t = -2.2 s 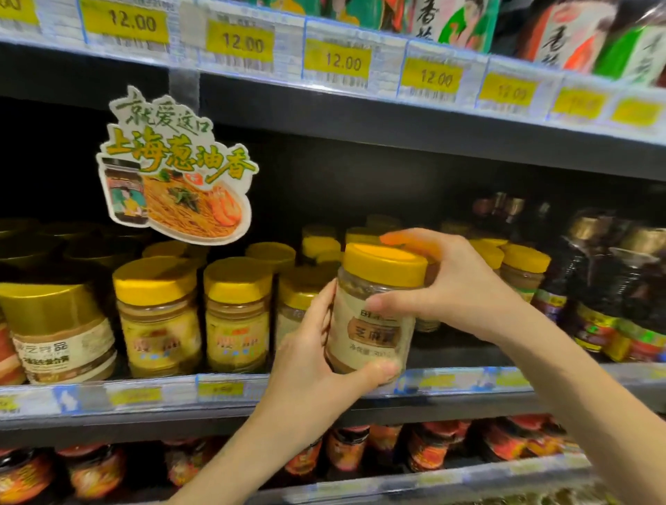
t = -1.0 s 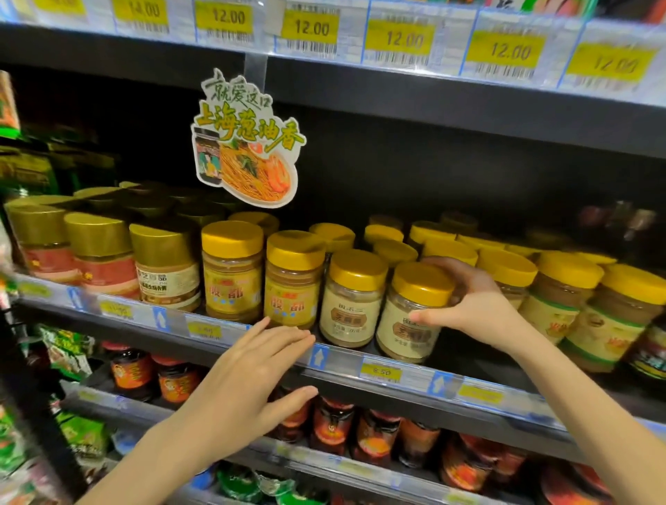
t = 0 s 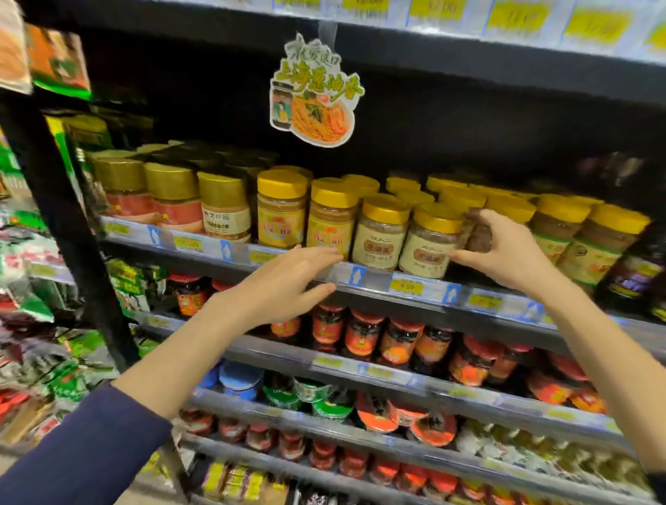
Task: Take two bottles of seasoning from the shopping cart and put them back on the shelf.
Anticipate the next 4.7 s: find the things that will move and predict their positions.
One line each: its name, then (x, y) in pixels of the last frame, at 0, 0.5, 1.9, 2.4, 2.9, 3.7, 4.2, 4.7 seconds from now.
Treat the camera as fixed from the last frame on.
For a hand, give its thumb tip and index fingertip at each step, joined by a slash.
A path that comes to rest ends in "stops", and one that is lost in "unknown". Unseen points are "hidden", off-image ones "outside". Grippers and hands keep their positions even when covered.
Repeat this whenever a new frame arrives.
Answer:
left hand: (336, 283)/(347, 247) (46, 396)/(75, 350) outside outside outside outside outside outside
right hand: (445, 254)/(465, 215) (228, 391)/(249, 346) outside unknown

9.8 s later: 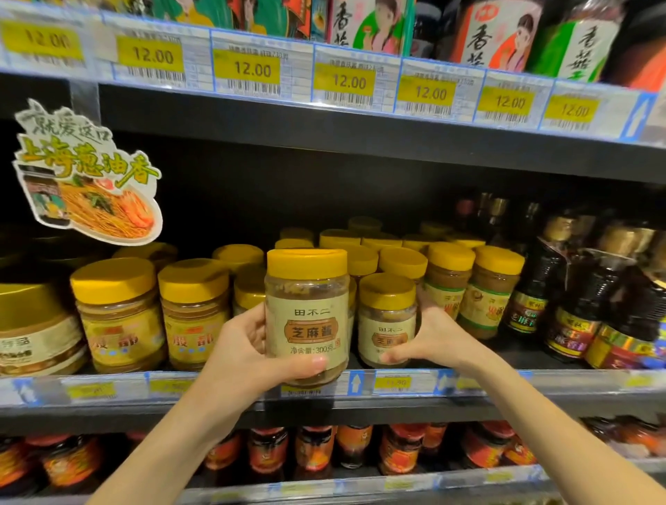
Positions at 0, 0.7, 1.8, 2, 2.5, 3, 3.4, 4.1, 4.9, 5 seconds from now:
sesame paste jar with cream label and yellow lid: (307, 317) (318, 333) (481, 301) (489, 281) (458, 313) (445, 318) (439, 320) (436, 330) stops
left hand: (340, 383)/(317, 309) (340, 397)/(328, 325) (495, 362)/(468, 286) (452, 368)/(418, 277) (322, 406)/(308, 366) (318, 411)/(311, 369) (313, 419)/(308, 369) (314, 440)/(328, 350) outside outside
right hand: (376, 357)/(385, 290) (370, 351)/(380, 292) (487, 308)/(467, 237) (497, 283)/(475, 219) (473, 319)/(445, 266) (454, 327)/(435, 278) (442, 329)/(434, 280) (477, 390)/(489, 323) outside outside

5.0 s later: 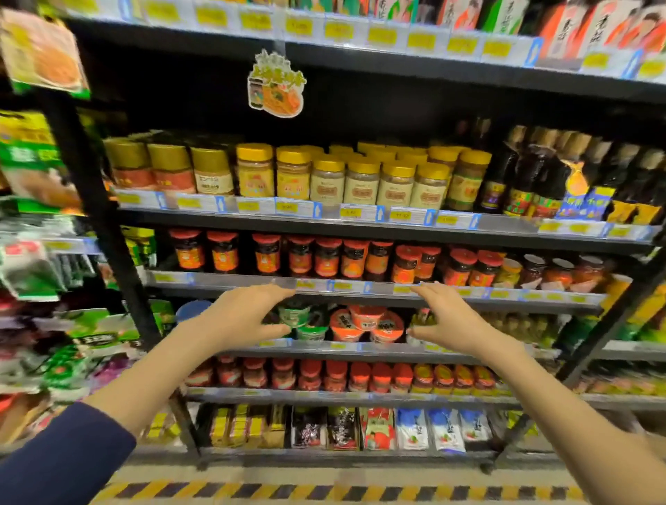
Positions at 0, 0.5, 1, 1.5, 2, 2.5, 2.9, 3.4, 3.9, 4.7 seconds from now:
left hand: (291, 327)/(296, 284) outside outside outside outside outside outside outside outside outside
right hand: (399, 327)/(403, 280) (99, 329)/(108, 285) outside outside outside outside outside outside outside outside

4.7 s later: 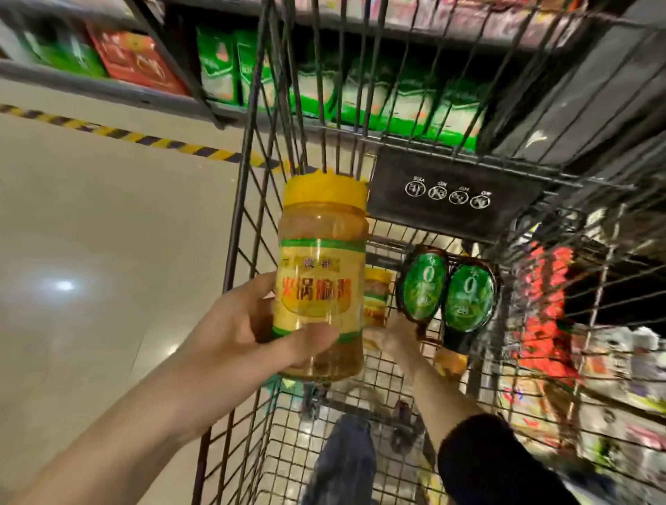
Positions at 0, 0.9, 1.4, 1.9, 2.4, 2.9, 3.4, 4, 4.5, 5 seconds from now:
tall hotpot sauce jar with yellow and green label: (321, 278) (318, 382) hidden hidden hidden hidden hidden hidden hidden hidden
tall hotpot sauce jar with yellow and green label: (375, 302) (398, 304) hidden hidden hidden hidden hidden hidden hidden hidden
left hand: (337, 340)/(343, 286) outside/(346, 372) unknown
right hand: (359, 333)/(369, 325) (380, 356)/(390, 340) unknown

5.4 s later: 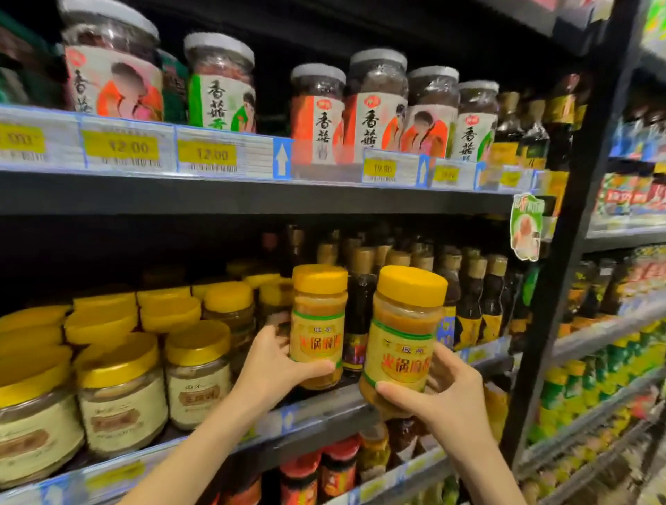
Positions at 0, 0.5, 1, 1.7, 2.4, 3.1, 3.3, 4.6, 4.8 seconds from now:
tall hotpot sauce jar with yellow and green label: (318, 327) (322, 337) (325, 340) (342, 339) stops
tall hotpot sauce jar with yellow and green label: (403, 340) (387, 343) (387, 346) (382, 349) (305, 361) (269, 323) (267, 335) (271, 352) (274, 353)
left hand: (338, 370)/(301, 315) (332, 372)/(302, 337) (337, 383)/(330, 356) (322, 341)/(295, 294) (337, 331)/(310, 291) (305, 300)/(269, 262) (289, 312)/(269, 276) (278, 337)/(272, 281) (276, 349)/(273, 286)
right hand: (375, 397)/(396, 344) (370, 397)/(387, 345) (367, 404)/(379, 351) (368, 412)/(374, 352) (291, 427)/(299, 356) (310, 415)/(313, 360) (314, 432)/(319, 381) (320, 464)/(315, 388) (321, 460)/(318, 389)

